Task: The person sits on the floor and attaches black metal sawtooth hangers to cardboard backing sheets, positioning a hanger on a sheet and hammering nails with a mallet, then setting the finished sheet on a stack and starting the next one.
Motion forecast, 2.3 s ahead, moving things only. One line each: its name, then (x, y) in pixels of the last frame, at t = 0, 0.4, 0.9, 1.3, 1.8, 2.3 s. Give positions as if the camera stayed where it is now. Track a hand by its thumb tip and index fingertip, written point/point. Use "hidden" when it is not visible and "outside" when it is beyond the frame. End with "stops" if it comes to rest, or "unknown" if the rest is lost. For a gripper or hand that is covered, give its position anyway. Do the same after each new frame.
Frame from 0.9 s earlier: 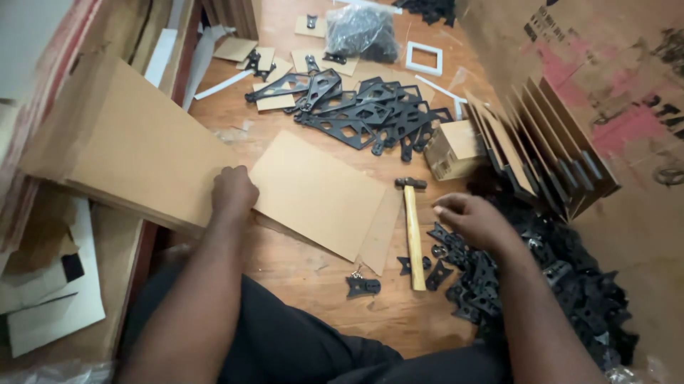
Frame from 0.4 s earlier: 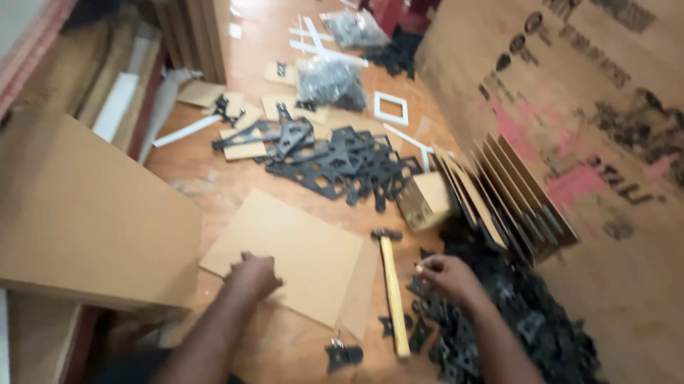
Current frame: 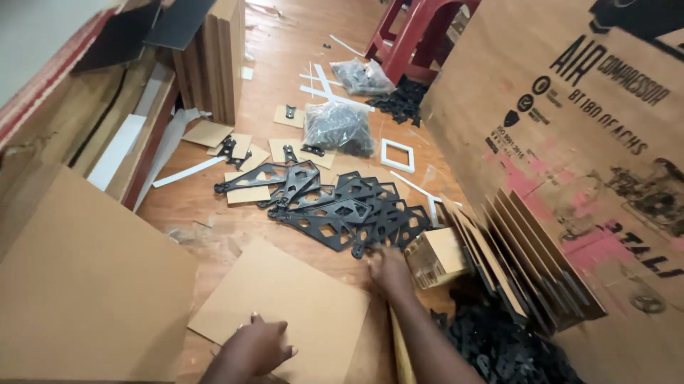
brown cardboard backing sheet: (282, 310) (300, 296) stops
long black cut-out bracket: hidden (385, 238) outside outside outside (358, 374)
left hand: (287, 347)/(277, 334) (299, 331)/(290, 311) (377, 378)/(367, 342) (375, 383)/(363, 377) (375, 358)/(364, 362) (350, 318)/(355, 322)
right hand: (369, 264)/(373, 255) (389, 233)/(386, 227) (394, 352)/(388, 349) (381, 358)/(382, 363) (376, 349)/(366, 346) (362, 380)/outside

